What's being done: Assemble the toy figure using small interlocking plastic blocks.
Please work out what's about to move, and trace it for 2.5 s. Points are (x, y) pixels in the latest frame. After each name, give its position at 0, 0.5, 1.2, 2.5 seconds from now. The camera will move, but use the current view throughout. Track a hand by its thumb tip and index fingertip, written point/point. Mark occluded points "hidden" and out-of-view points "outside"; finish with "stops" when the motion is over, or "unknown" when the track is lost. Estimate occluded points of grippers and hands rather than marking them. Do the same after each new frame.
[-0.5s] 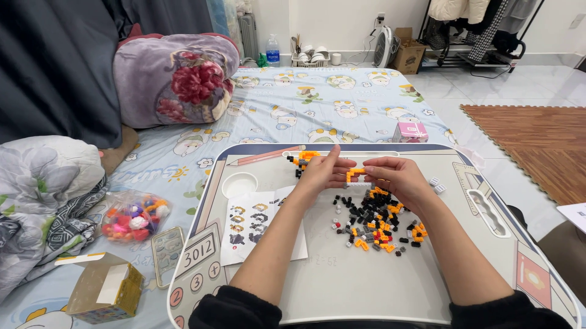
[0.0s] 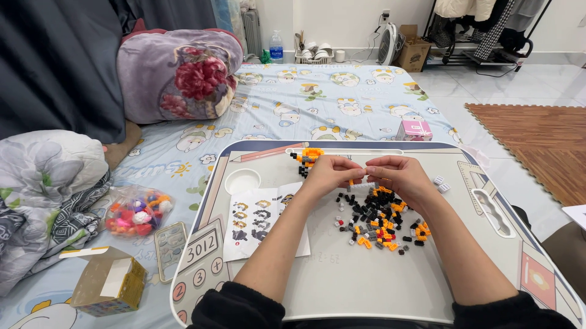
small orange and white block assembly: (360, 177) (362, 178) (355, 174) (350, 171)
left hand: (365, 174)/(363, 170) (364, 174)/(362, 171) (354, 165)/(353, 161) (350, 165)/(353, 159)
right hand: (368, 170)/(366, 164) (373, 164)/(373, 165) (376, 167)/(378, 180) (363, 163)/(358, 156)

